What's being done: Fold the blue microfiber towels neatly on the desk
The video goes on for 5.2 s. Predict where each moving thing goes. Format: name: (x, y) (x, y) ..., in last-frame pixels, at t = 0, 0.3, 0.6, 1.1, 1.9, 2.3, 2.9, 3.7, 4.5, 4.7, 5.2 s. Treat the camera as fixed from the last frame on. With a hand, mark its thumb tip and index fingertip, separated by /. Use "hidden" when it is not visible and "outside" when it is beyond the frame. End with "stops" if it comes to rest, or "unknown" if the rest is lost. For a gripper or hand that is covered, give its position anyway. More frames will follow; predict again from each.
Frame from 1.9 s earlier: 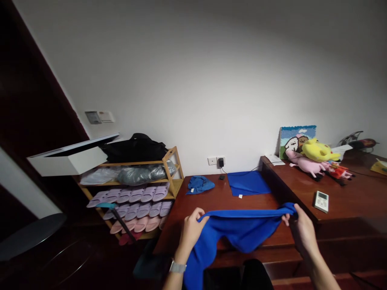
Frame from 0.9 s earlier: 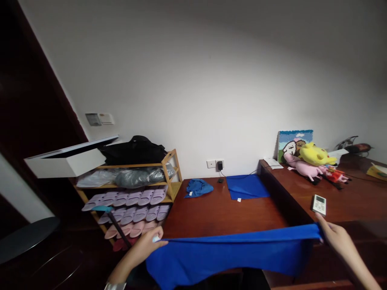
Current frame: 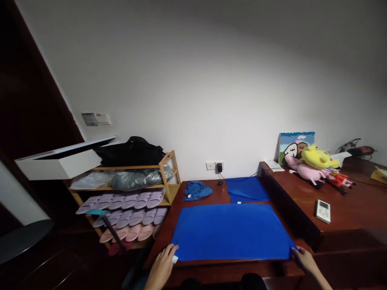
royal blue microfiber towel: (230, 231) (230, 231) (230, 230) (225, 225) (223, 221) (223, 221) (223, 221) (224, 228) (226, 227) (225, 228) (228, 234)
left hand: (170, 258)/(179, 248) (167, 268)/(175, 256) (181, 239)/(184, 237) (189, 224)/(189, 214) (188, 222)/(189, 214) (188, 223)/(189, 213) (187, 223)/(188, 214) (187, 217)/(186, 212) stops
right hand: (289, 244)/(293, 253) (300, 249)/(297, 249) (269, 227)/(267, 222) (250, 213)/(248, 208) (234, 197)/(234, 194) (229, 197)/(230, 193) (234, 197)/(236, 192) (261, 215)/(261, 207) (214, 216)/(215, 208) (235, 213)/(236, 206) (262, 211)/(264, 206)

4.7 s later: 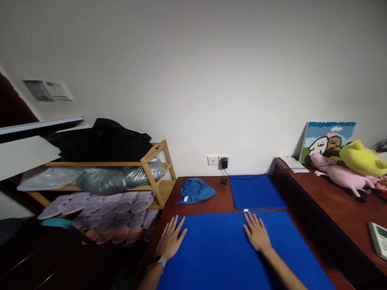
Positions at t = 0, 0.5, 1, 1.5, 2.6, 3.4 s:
royal blue microfiber towel: (235, 251) (235, 253) (238, 250) (234, 253) (237, 260) (233, 258)
right hand: (244, 225)/(245, 214) (280, 223)/(280, 214) (221, 229)/(223, 216) (282, 221)/(281, 212) (302, 258)/(305, 242) (230, 242)/(231, 227)

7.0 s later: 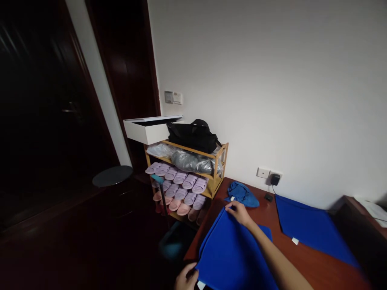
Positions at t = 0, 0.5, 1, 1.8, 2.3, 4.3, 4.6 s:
royal blue microfiber towel: (233, 254) (256, 266) outside outside outside (234, 243) (234, 243)
royal blue microfiber towel: (311, 227) (311, 227) (311, 227) (311, 227) (311, 227) (316, 228) (325, 257)
left hand: (200, 266)/(197, 263) (227, 261)/(220, 253) (277, 285)/(262, 260) outside/(280, 276) outside unknown
right hand: (226, 207)/(226, 209) (333, 246)/(321, 237) outside outside outside (296, 253)/(296, 241) (297, 289)/(298, 273)

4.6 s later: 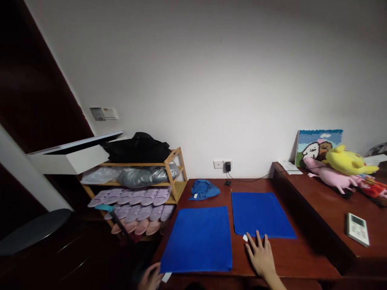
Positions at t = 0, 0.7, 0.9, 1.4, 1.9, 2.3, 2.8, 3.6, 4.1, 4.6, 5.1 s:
royal blue microfiber towel: (200, 238) (199, 240) (201, 248) outside (259, 213) (261, 193) (262, 220) (274, 230) (263, 181) (261, 219) (260, 220)
royal blue microfiber towel: (260, 213) (263, 224) (263, 224) (263, 224) (263, 224) (263, 224) (263, 224) (263, 224) (263, 224) hidden hidden
left hand: (160, 266)/(160, 264) (155, 263)/(156, 258) (151, 256)/(153, 242) (187, 262)/(189, 261) (229, 188)/(227, 192) (236, 208)/(238, 206) (237, 242)/(241, 243) (235, 193)/(237, 192) (235, 174)/(237, 173) (236, 240)/(240, 240) (228, 246)/(232, 237)
right hand: (247, 246)/(248, 234) (241, 275)/(226, 267) (254, 255)/(239, 243) (351, 289)/(329, 261) (299, 189)/(293, 187) (306, 210)/(301, 207) (303, 246)/(298, 246) (327, 202)/(319, 194) (308, 179)/(302, 175) (303, 246)/(296, 244) (287, 239)/(283, 234)

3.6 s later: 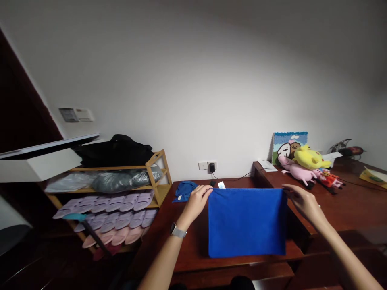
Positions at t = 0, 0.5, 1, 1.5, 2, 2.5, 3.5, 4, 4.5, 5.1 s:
royal blue microfiber towel: (247, 222) (240, 179) (241, 215) (240, 216) (240, 214) (240, 192) stops
lighter blue microfiber towel: (184, 191) (184, 191) (184, 191) (184, 191) (184, 191) (184, 191) (187, 209) (207, 233) (203, 242) (206, 243)
left hand: (211, 189)/(214, 189) (213, 173)/(216, 172) (216, 237)/(220, 236) (209, 244)/(213, 235) (168, 237)/(168, 228) (168, 238)/(169, 228) (165, 239)/(168, 230) (205, 262)/(209, 247) (194, 257)/(199, 256) (196, 257)/(206, 239)
right hand: (287, 192)/(282, 187) (275, 175)/(271, 172) (275, 235)/(269, 234) (262, 231)/(260, 226) (230, 224)/(232, 214) (233, 200)/(234, 194) (185, 236)/(184, 228) (218, 262)/(217, 254) (218, 267)/(213, 266) (224, 255)/(222, 257)

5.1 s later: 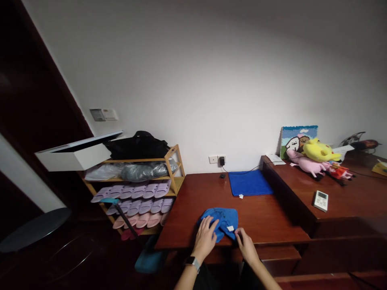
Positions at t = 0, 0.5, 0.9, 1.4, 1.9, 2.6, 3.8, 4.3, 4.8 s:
lighter blue microfiber towel: (221, 221) (217, 220) (232, 240) (233, 245) (235, 247) (199, 241) (225, 258) (161, 259) (223, 259)
left hand: (212, 233)/(220, 219) (231, 221)/(236, 221) (237, 203)/(232, 206) (233, 198)/(229, 203) (232, 209)/(234, 206) (179, 204)/(181, 197) (130, 225)/(132, 226) (109, 228)/(112, 227) (157, 221)/(153, 228)
right hand: (237, 232)/(234, 234) (246, 228)/(241, 228) (230, 222)/(232, 216) (235, 217)/(234, 216) (235, 224)/(235, 212) (241, 254)/(237, 253) unknown

